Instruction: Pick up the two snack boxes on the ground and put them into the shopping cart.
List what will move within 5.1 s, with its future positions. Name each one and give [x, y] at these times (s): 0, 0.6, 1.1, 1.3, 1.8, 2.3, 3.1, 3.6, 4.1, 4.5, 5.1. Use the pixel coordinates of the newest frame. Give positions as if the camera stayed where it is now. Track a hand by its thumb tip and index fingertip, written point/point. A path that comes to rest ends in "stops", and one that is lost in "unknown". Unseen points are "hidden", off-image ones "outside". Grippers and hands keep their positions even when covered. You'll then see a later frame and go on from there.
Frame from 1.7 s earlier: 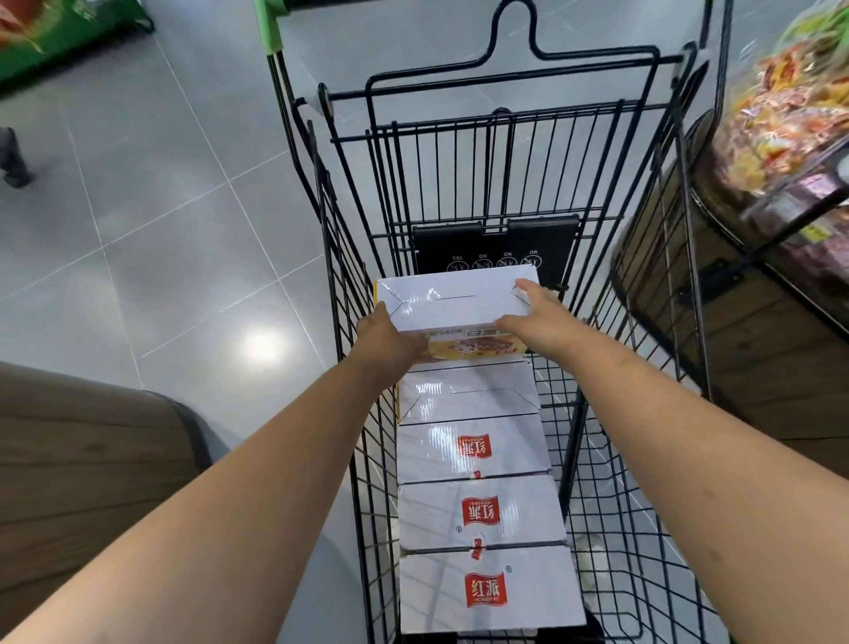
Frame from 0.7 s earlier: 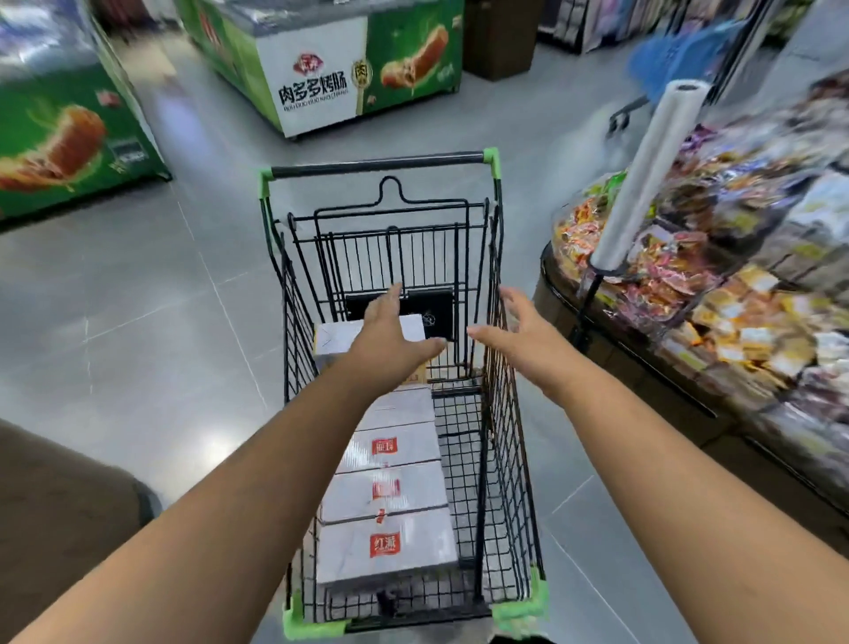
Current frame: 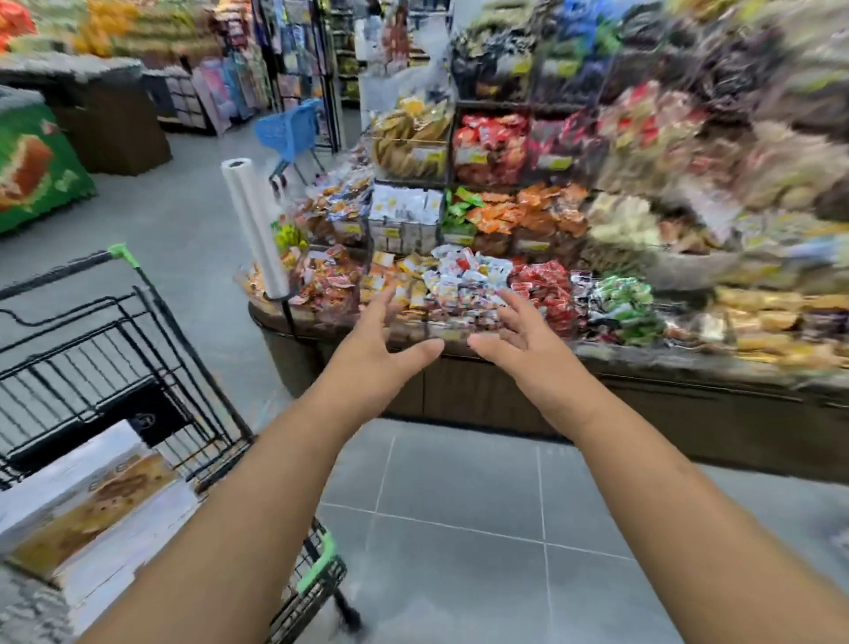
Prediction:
left hand: [439, 334]/[391, 275] outside outside outside outside outside outside outside outside outside outside
right hand: [465, 331]/[494, 282] outside outside outside outside outside outside outside outside outside outside

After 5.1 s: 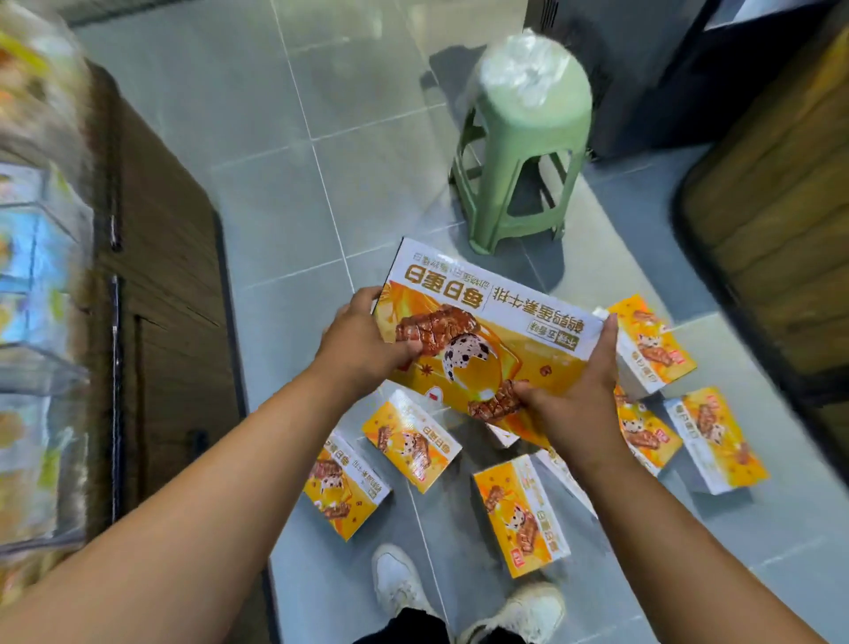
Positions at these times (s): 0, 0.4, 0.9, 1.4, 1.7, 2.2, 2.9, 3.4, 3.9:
yellow and white snack box: [491, 343] [693, 166] hidden hidden hidden hidden hidden hidden hidden
left hand: [430, 345]/[388, 293] [591, 91]/outside unknown
right hand: [516, 385]/[619, 307] outside unknown

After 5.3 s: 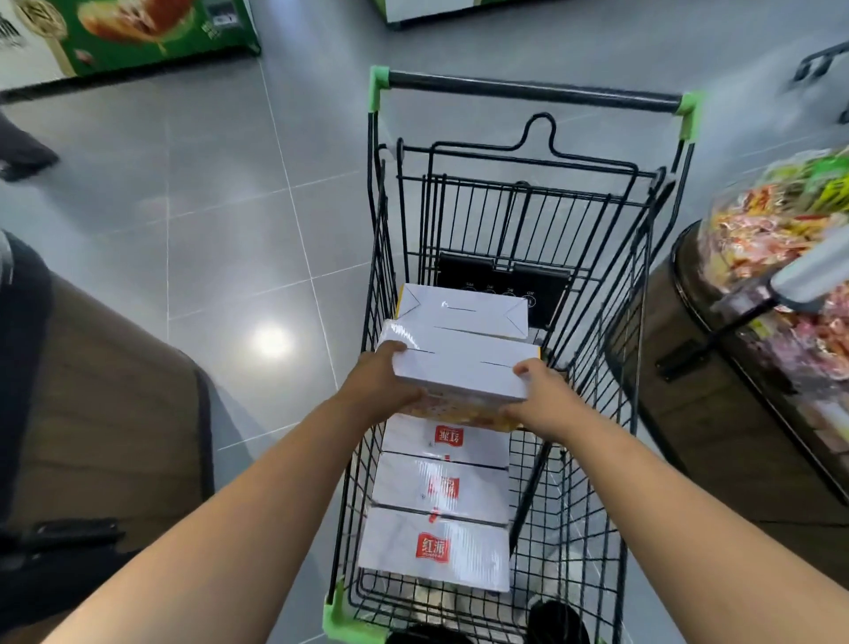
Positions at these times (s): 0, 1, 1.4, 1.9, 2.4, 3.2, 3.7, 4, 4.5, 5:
yellow and white snack box: [459, 372] [440, 368] [440, 368] [440, 368] hidden hidden hidden hidden hidden hidden
left hand: [420, 392]/[403, 345] [523, 406]/[501, 333] [793, 599]/[769, 452] unknown
right hand: [498, 412]/[513, 366] [563, 438]/[592, 379] [848, 598]/outside unknown

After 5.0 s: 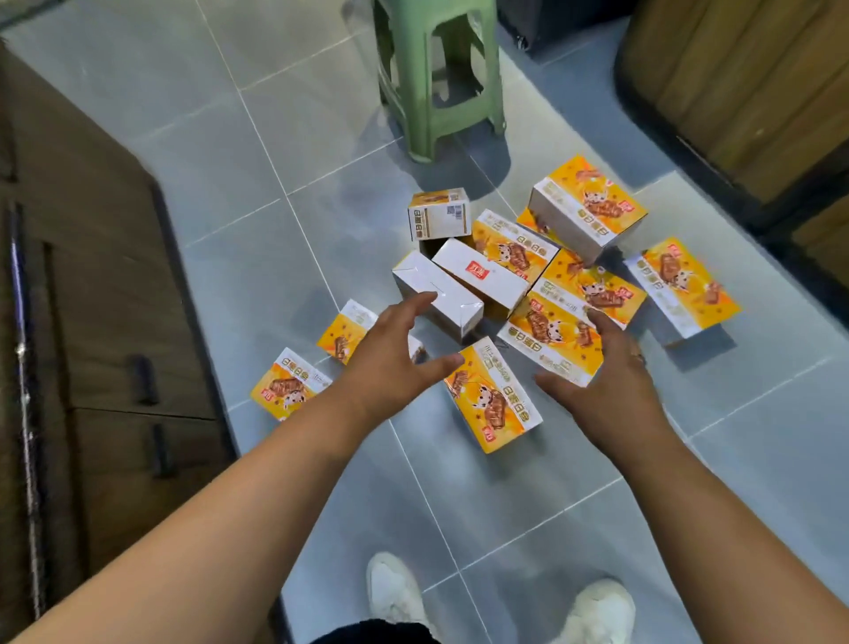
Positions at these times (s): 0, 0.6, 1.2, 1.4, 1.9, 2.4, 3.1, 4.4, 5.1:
yellow and white snack box: [491, 394] [491, 394] [493, 395] [500, 381] [595, 262] hidden hidden hidden hidden
left hand: [459, 355]/[435, 290] [473, 384]/[456, 344] [472, 391]/[455, 358] [473, 382]/[450, 344] [532, 264]/[455, 187] unknown
right hand: [538, 371]/[590, 304] [492, 411]/[545, 387] [493, 409]/[532, 384] [499, 398]/[543, 364] [656, 279]/[734, 200] unknown

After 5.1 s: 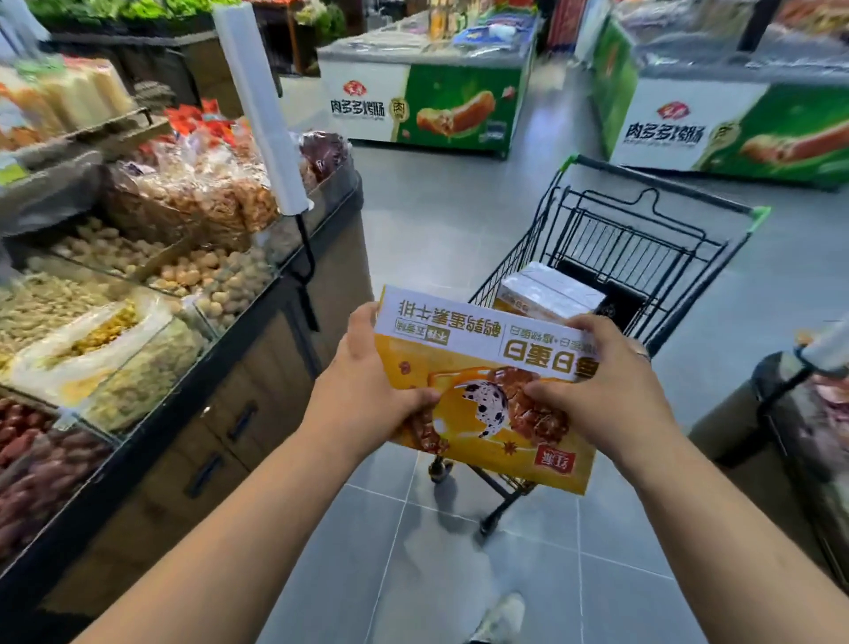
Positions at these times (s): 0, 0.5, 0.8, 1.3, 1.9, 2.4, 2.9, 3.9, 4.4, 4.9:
yellow and white snack box: [486, 390] [522, 279] [517, 265] [524, 278] [525, 299] [529, 284] [529, 284] hidden hidden hidden
left hand: [442, 380]/[381, 290] [488, 281]/[467, 241] [490, 272]/[477, 242] [494, 293]/[496, 277] [502, 311]/[505, 293] [538, 297]/[549, 271] [648, 304]/[683, 262] unknown
right hand: [531, 381]/[562, 316] [552, 302]/[573, 268] [544, 297]/[564, 272] [544, 310]/[558, 298] [538, 334]/[554, 324] [553, 319]/[590, 306] [668, 335]/[746, 318] unknown

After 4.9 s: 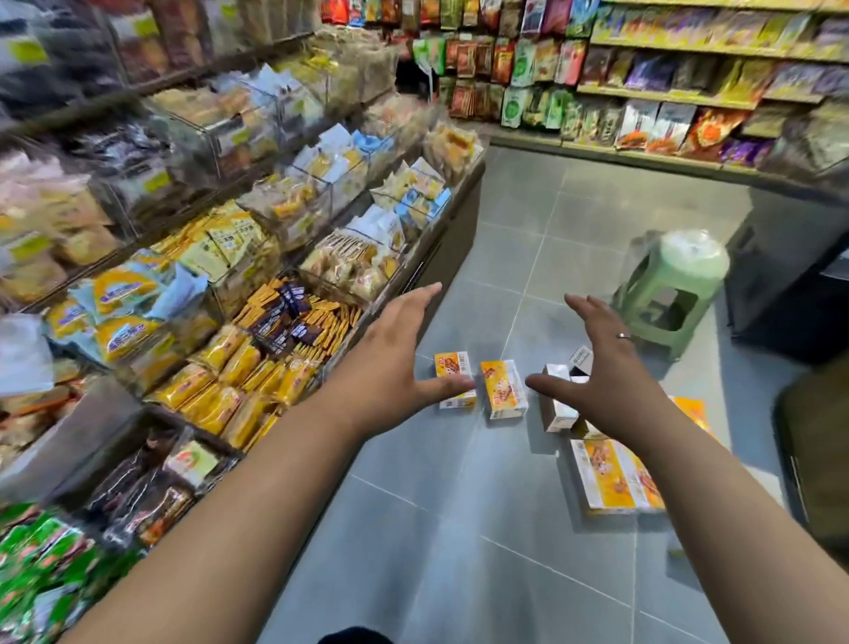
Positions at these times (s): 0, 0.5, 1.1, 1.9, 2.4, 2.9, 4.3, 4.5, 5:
yellow and white snack box: [557, 401] [557, 401] [557, 401] [557, 401] [560, 396] [584, 355] [796, 128] [808, 132] outside
left hand: [475, 378]/[444, 275] [533, 265]/[539, 209] [587, 286]/[607, 252] [546, 370]/[565, 351] [548, 385]/[560, 368] [571, 341]/[579, 323] [792, 76]/[804, 55] [803, 88]/[832, 56] outside
right hand: [530, 378]/[562, 292] [563, 286]/[608, 242] [612, 296]/[658, 284] [551, 392]/[583, 388] [557, 411]/[577, 401] [588, 367]/[604, 357] [824, 126]/outside [832, 131]/outside outside

